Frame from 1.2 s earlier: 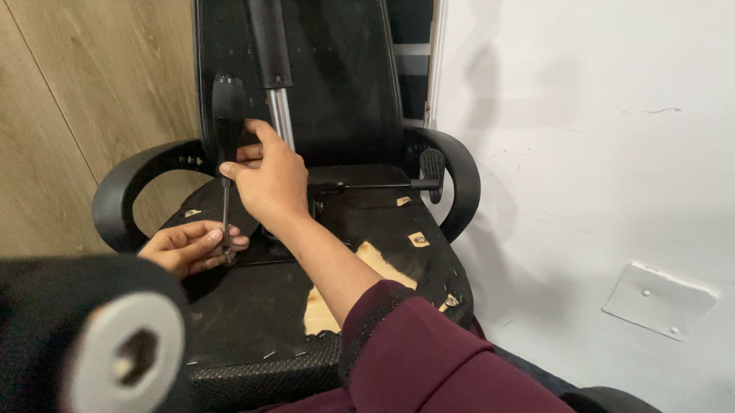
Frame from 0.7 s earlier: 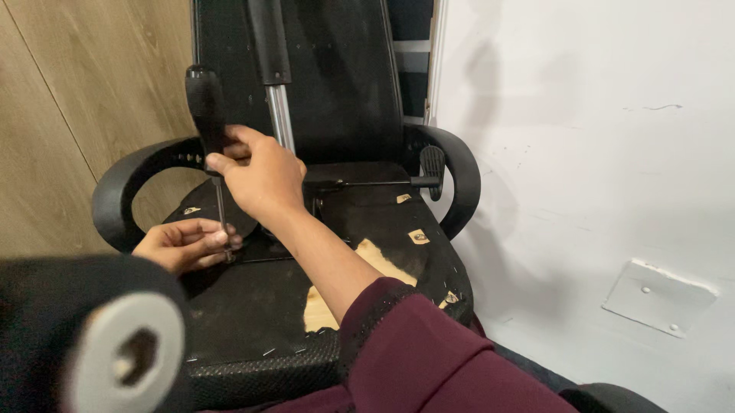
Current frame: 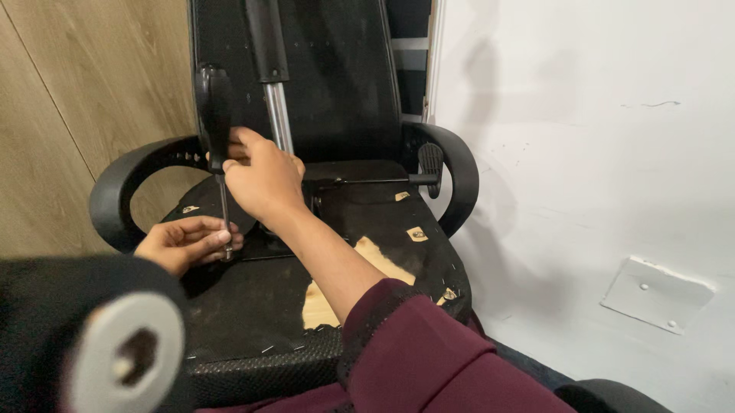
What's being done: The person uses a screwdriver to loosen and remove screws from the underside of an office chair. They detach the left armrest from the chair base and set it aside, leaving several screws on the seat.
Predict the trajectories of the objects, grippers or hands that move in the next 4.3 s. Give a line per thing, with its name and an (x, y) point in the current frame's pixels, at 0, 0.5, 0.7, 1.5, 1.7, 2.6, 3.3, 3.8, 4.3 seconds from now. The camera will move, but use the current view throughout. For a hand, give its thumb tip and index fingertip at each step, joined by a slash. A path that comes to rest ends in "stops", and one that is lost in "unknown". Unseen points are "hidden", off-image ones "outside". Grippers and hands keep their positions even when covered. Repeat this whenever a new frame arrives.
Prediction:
black-handled screwdriver: (217, 159) (230, 160) (242, 162) (390, 220) (392, 222) (388, 221) (388, 222) (388, 218) (378, 203)
long silver screw: (229, 252) (228, 255) (227, 257) (312, 276) (299, 284) (299, 284) (270, 310) (310, 296) (310, 296)
left hand: (221, 234)/(232, 229) (228, 251)/(236, 235) (227, 246)/(233, 233) (316, 253)/(324, 242) (238, 270)/(227, 270) (199, 340)/(203, 333) (267, 319)/(273, 303) (261, 236)/(264, 235) (202, 253)/(186, 241)
right hand: (224, 160)/(225, 130) (201, 159)/(221, 149) (220, 144)/(232, 145) (403, 182)/(388, 200) (403, 182)/(389, 201) (399, 183)/(386, 203) (397, 182)/(385, 202) (399, 178)/(384, 203) (392, 176)/(371, 204)

